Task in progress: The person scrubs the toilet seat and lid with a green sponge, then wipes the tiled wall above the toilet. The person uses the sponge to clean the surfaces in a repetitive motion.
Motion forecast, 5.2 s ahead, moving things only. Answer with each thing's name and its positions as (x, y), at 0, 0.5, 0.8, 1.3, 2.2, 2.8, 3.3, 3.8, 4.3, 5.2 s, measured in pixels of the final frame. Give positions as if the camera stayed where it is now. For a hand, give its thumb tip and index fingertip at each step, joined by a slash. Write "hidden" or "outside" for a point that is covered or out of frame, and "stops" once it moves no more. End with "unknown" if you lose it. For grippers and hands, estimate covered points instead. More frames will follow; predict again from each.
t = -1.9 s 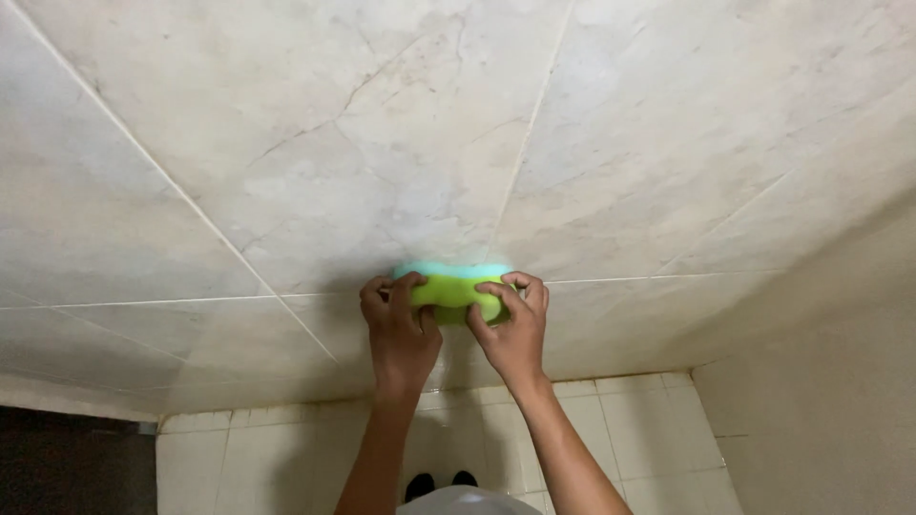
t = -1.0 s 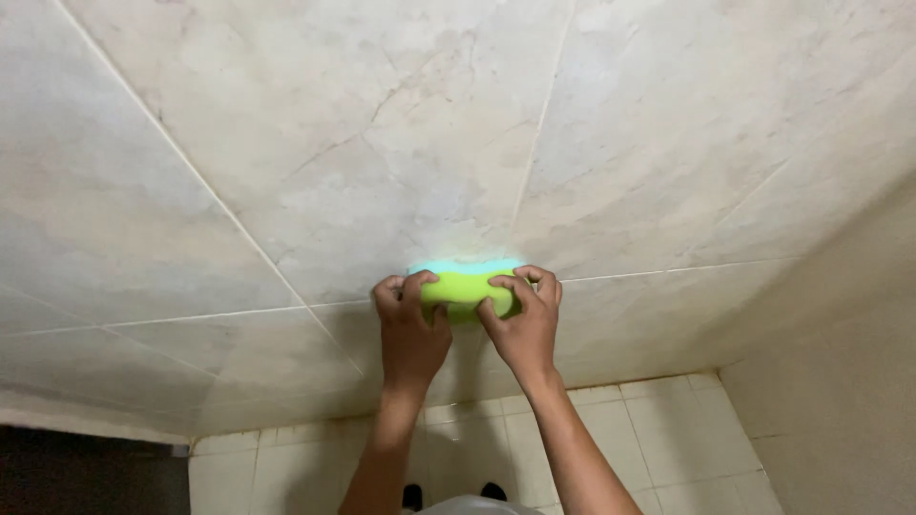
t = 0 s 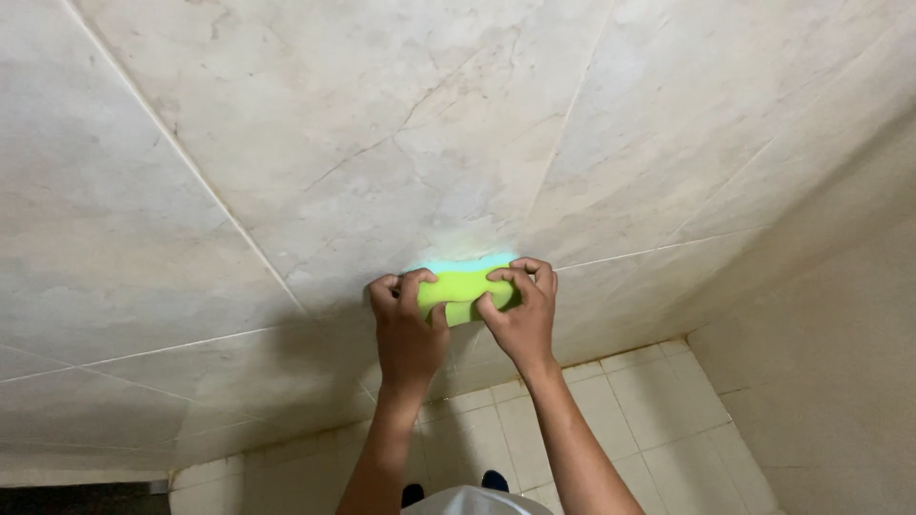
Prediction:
green and blue sponge: (464, 288) (451, 298) (446, 296) (438, 297) (426, 295) (417, 303) (412, 300) (409, 304) (401, 303) (380, 305)
left hand: (440, 306)/(428, 277) (426, 313)/(415, 288) (424, 318)/(411, 289) (413, 318)/(405, 290) (395, 315)/(387, 288) (391, 326)/(380, 298) (379, 322)/(372, 294) (378, 328)/(369, 299) (370, 327)/(361, 298) (349, 325)/(336, 299)
right hand: (487, 297)/(493, 280) (473, 307)/(478, 291) (473, 305)/(478, 288) (465, 308)/(470, 291) (454, 307)/(459, 288) (444, 314)/(451, 295) (439, 311)/(446, 291) (435, 317)/(442, 297) (430, 318)/(436, 297) (409, 317)/(416, 295)

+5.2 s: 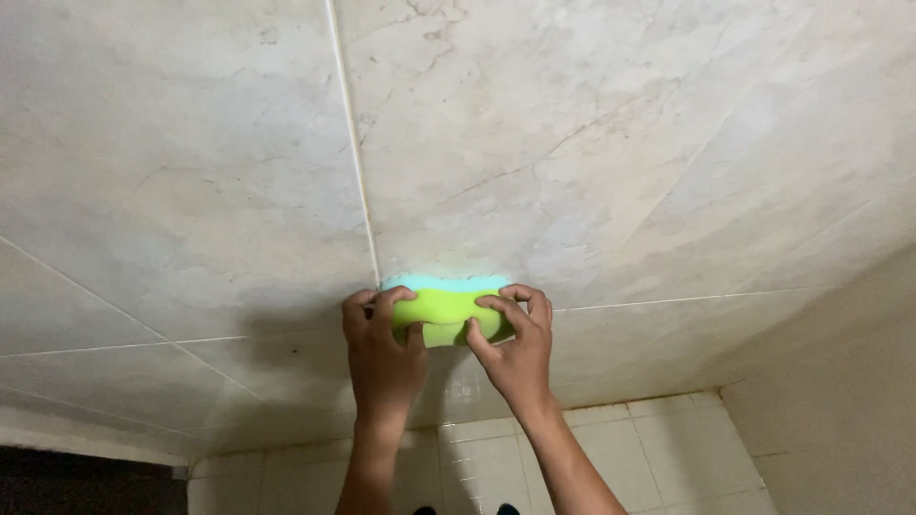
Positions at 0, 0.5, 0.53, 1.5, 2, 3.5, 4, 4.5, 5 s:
green and blue sponge: (447, 308) (440, 310) (440, 309) (437, 318) (429, 322) (396, 345) (400, 345) (404, 346) (407, 348)
left hand: (415, 324)/(407, 297) (410, 331)/(399, 302) (410, 330)/(398, 301) (401, 341)/(394, 309) (400, 347)/(392, 316) (372, 363)/(362, 336) (376, 366)/(367, 338) stops
right hand: (472, 322)/(482, 302) (468, 328)/(478, 307) (468, 327)/(478, 306) (459, 337)/(468, 317) (456, 341)/(465, 321) (422, 352)/(431, 343) (424, 355)/(432, 343) (430, 355)/(437, 342) (432, 359)/(439, 346)

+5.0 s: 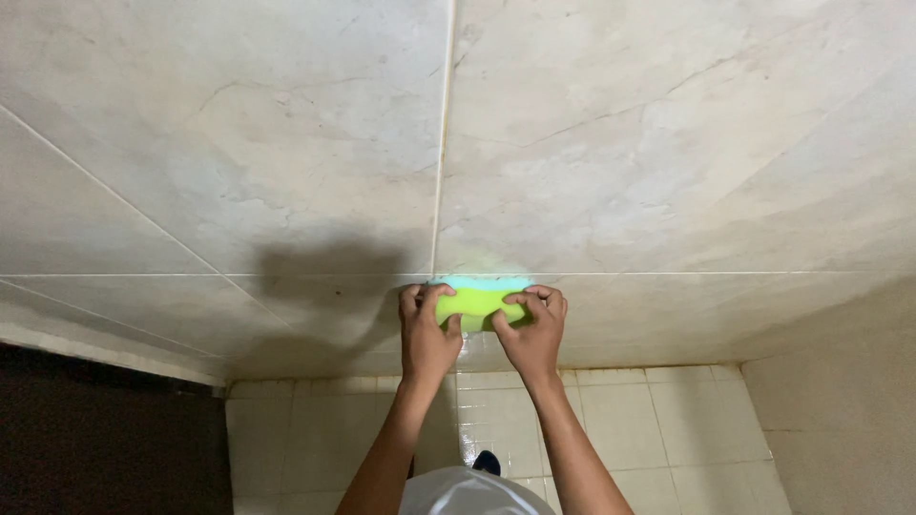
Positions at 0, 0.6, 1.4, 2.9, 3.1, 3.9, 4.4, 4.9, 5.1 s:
green and blue sponge: (479, 302) (485, 305) (499, 301) (528, 297) (530, 296) (550, 295) stops
left hand: (454, 317)/(449, 292) (462, 319)/(455, 294) (475, 316)/(469, 290) (505, 313)/(498, 289) (502, 312)/(499, 286) (520, 309)/(514, 284) (528, 312)/(525, 285) stops
right hand: (502, 314)/(510, 302) (507, 318)/(516, 306) (522, 314)/(532, 302) (549, 311)/(558, 299) (551, 308)/(561, 298) (569, 307)/(578, 296) stops

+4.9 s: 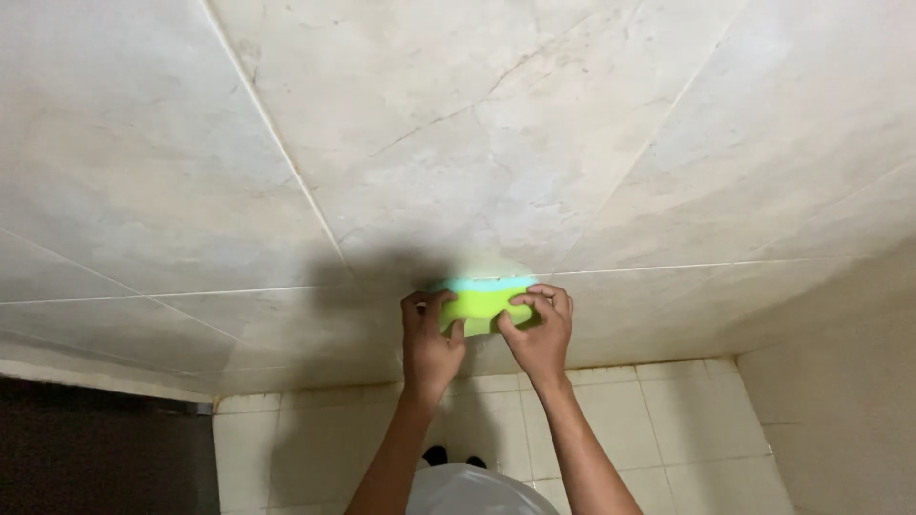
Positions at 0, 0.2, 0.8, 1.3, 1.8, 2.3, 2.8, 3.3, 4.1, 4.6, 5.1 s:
green and blue sponge: (484, 305) (481, 304) (479, 309) (489, 308) (494, 305) (495, 308) (505, 305) (515, 305) (522, 305) (531, 299) (533, 303)
left hand: (460, 322)/(450, 294) (458, 322)/(448, 295) (456, 328)/(446, 302) (465, 328)/(455, 301) (474, 323)/(462, 296) (470, 323)/(464, 298) (479, 323)/(474, 295) (494, 322)/(485, 296) (497, 322)/(490, 295) (507, 315)/(497, 290) (510, 320)/(503, 293)
right hand: (506, 316)/(515, 304) (502, 317)/(511, 308) (503, 320)/(513, 311) (511, 318)/(521, 309) (519, 315)/(528, 306) (518, 318)/(528, 310) (530, 312)/(540, 303) (540, 315)/(548, 306) (545, 315)/(554, 306) (556, 310)/(565, 301) (557, 312)/(566, 303)

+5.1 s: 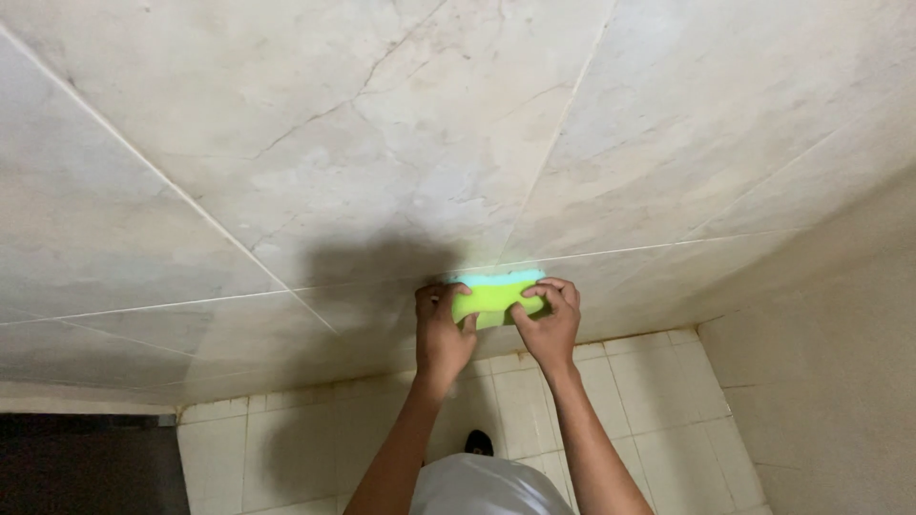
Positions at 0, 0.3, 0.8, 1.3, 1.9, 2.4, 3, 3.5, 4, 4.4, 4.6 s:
green and blue sponge: (495, 298) (499, 292) (503, 292) (511, 289) (518, 285) (527, 281) (536, 285) (524, 289) (517, 287) (531, 288) (538, 286)
left hand: (473, 316)/(464, 290) (477, 310)/(466, 286) (481, 311)/(471, 287) (488, 309)/(478, 283) (494, 307)/(486, 281) (501, 301)/(494, 278) (513, 306)/(505, 279) (504, 308)/(495, 284) (497, 309)/(487, 282) (510, 309)/(500, 282) (516, 303)/(506, 280)
right hand: (519, 304)/(528, 295) (525, 301)/(532, 291) (527, 303)/(535, 293) (537, 298)/(546, 289) (543, 294)/(550, 286) (550, 293)/(558, 283) (560, 294)/(568, 285) (548, 298)/(557, 289) (545, 296)/(553, 285) (557, 295)/(564, 285) (562, 295)/(569, 285)

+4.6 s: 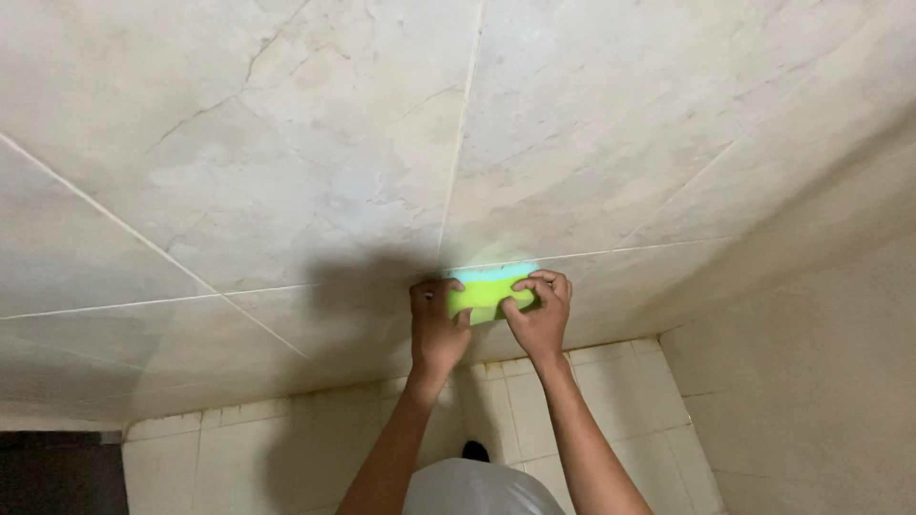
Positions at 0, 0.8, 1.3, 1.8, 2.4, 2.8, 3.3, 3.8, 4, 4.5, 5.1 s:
green and blue sponge: (488, 292) (501, 296) (506, 292) (507, 298) (514, 292) (513, 296) (522, 297) (532, 297) (537, 294) (533, 296) (551, 287)
left hand: (467, 308)/(457, 285) (475, 315)/(466, 289) (482, 311)/(472, 285) (485, 314)/(474, 290) (489, 308)/(481, 285) (491, 312)/(481, 288) (498, 315)/(492, 289) (510, 314)/(502, 289) (512, 315)/(507, 287) (514, 313)/(507, 289) (528, 306)/(524, 280)
right hand: (511, 301)/(517, 292) (522, 301)/(530, 294) (531, 297)/(537, 291) (530, 302)/(536, 295) (535, 296)/(543, 289) (537, 302)/(542, 293) (544, 303)/(550, 293) (556, 303)/(561, 292) (560, 299)/(569, 286) (557, 302)/(564, 290) (576, 292)/(583, 281)

